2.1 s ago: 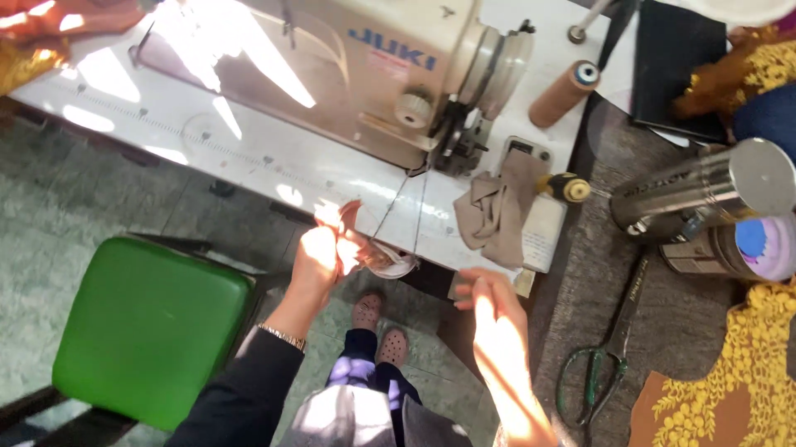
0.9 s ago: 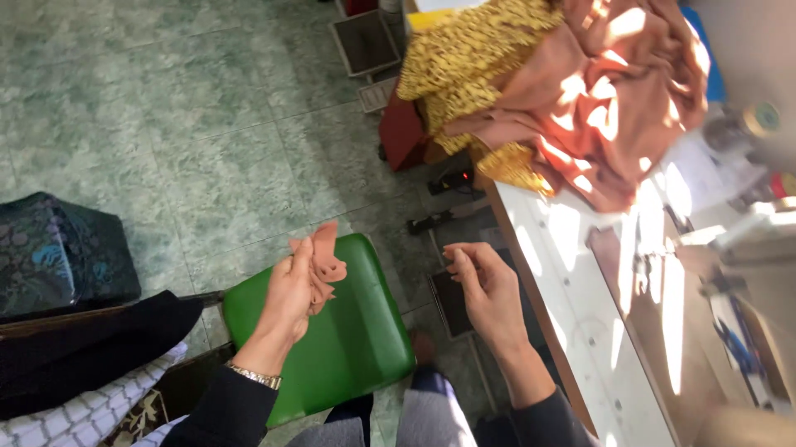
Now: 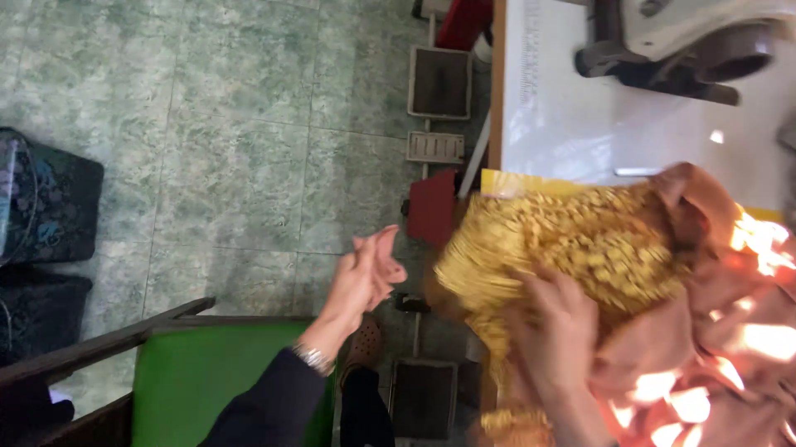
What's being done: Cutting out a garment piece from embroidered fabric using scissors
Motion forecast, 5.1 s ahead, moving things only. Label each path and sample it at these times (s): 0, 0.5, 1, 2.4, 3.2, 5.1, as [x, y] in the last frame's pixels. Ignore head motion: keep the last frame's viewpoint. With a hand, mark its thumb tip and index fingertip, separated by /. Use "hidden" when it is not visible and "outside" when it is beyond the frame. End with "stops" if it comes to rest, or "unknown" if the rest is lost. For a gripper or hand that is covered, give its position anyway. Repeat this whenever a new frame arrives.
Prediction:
small salmon fabric scrap: [387, 260] [469, 217] hidden hidden hidden hidden
bundle of salmon fabric and gold lace: [622, 298] [626, 300] [640, 307] outside outside hidden
left hand: [372, 238]/[394, 255] [469, 222]/[469, 197] [447, 188]/[466, 211] outside unknown
right hand: [512, 312]/[516, 271] [609, 344]/[606, 336] [594, 324]/[594, 300] unknown

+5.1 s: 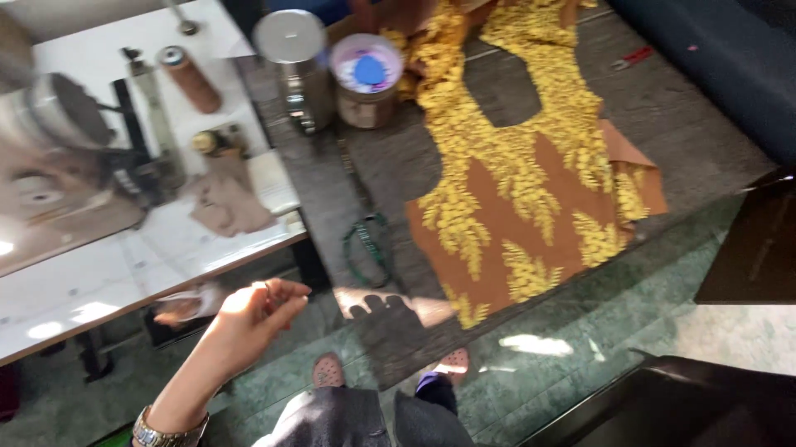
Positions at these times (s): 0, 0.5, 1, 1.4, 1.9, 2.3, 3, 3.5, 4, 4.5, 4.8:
brown bodice piece with gold embroidery: [522, 168] [522, 168] [522, 168] [522, 168] [516, 166] [509, 170] [506, 169] [507, 166] [505, 159] [496, 163] [511, 165]
left hand: [305, 305]/[310, 300] [521, 266]/[515, 259] [479, 210]/[468, 206] [421, 217]/[393, 221] [447, 282]/[419, 309] [457, 292]/[453, 312] [466, 262]/[436, 259] [561, 174]/[530, 158] [534, 226]/[497, 242] [512, 215]/[470, 217] [499, 217]/[458, 205]

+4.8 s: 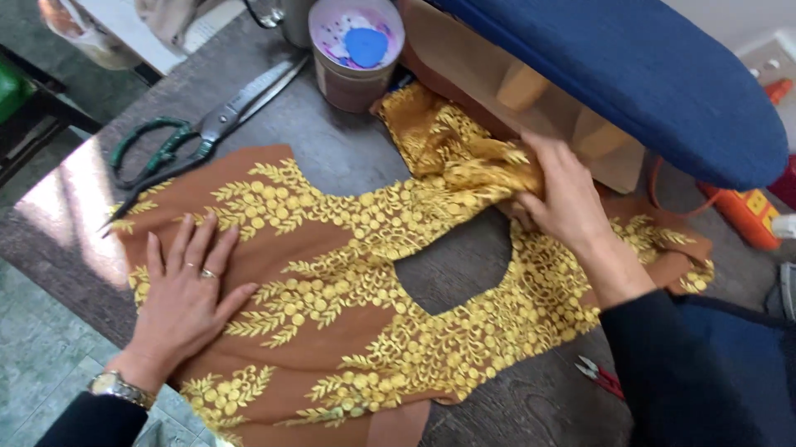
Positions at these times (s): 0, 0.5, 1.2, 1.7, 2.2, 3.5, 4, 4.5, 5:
brown bodice piece with gold embroidery: [367, 286] [366, 275] [369, 287] [367, 294] [379, 288] [354, 278] stops
left hand: [253, 289]/[234, 227] [201, 366]/[132, 332] [243, 258]/[224, 212] [217, 323]/[167, 304] [257, 247]/[243, 190] [449, 301]/[471, 258] [467, 269]/[470, 248] [464, 265]/[464, 264] [464, 262]/[464, 262]
right hand: [512, 197]/[523, 136] [543, 262]/[550, 199] [586, 386]/[564, 371] [520, 265]/[512, 219] [552, 391]/[546, 349] [512, 254]/[508, 246] [510, 268]/[506, 263] [497, 259]/[489, 252] [493, 257]/[486, 249]

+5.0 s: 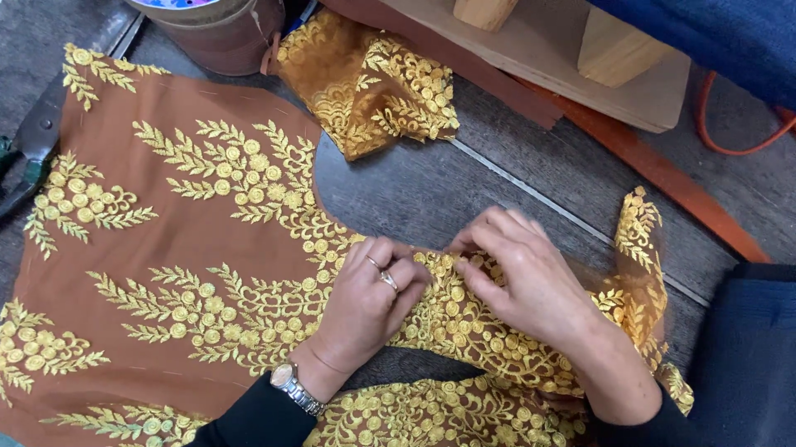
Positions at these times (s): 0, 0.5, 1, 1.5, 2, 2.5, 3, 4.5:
left hand: [426, 276]/[425, 277] [433, 284]/[442, 255] [434, 285]/[456, 269] [434, 283]/[432, 278] [438, 302]/[440, 293] [437, 293]/[442, 287] [437, 283]/[432, 265] [427, 333]/[450, 293]
right hand: [465, 266]/[455, 253] [461, 302]/[467, 297] [452, 314]/[460, 312] [457, 310]/[458, 313] [445, 260]/[447, 264] [457, 243]/[457, 231] [444, 292]/[450, 279] [454, 267]/[460, 266]

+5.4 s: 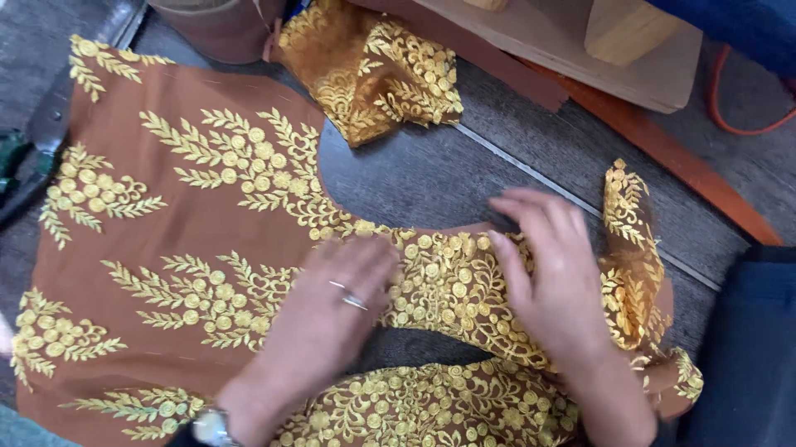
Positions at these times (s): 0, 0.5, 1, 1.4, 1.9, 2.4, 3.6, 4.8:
brown bodice piece with gold embroidery: [292, 292] [293, 295] [290, 291] [283, 285] [285, 297] [287, 290] [280, 288] [275, 286]
green-handled tailor's scissors: [46, 127] [46, 127] [46, 127] [46, 127] [15, 121] [32, 72] stops
left hand: [388, 298]/[399, 254] [296, 258]/[274, 188] [269, 216]/[247, 149] [273, 170]/[257, 100] [28, 153]/[14, 111] [139, 191]/[101, 129] [377, 292]/[404, 254] [424, 312]/[440, 264]
right hand: [489, 241]/[493, 205] [411, 308]/[438, 243] [410, 309]/[438, 246] [405, 307]/[432, 244] [412, 317]/[437, 250] [409, 316]/[437, 250] [406, 312]/[437, 249] unknown

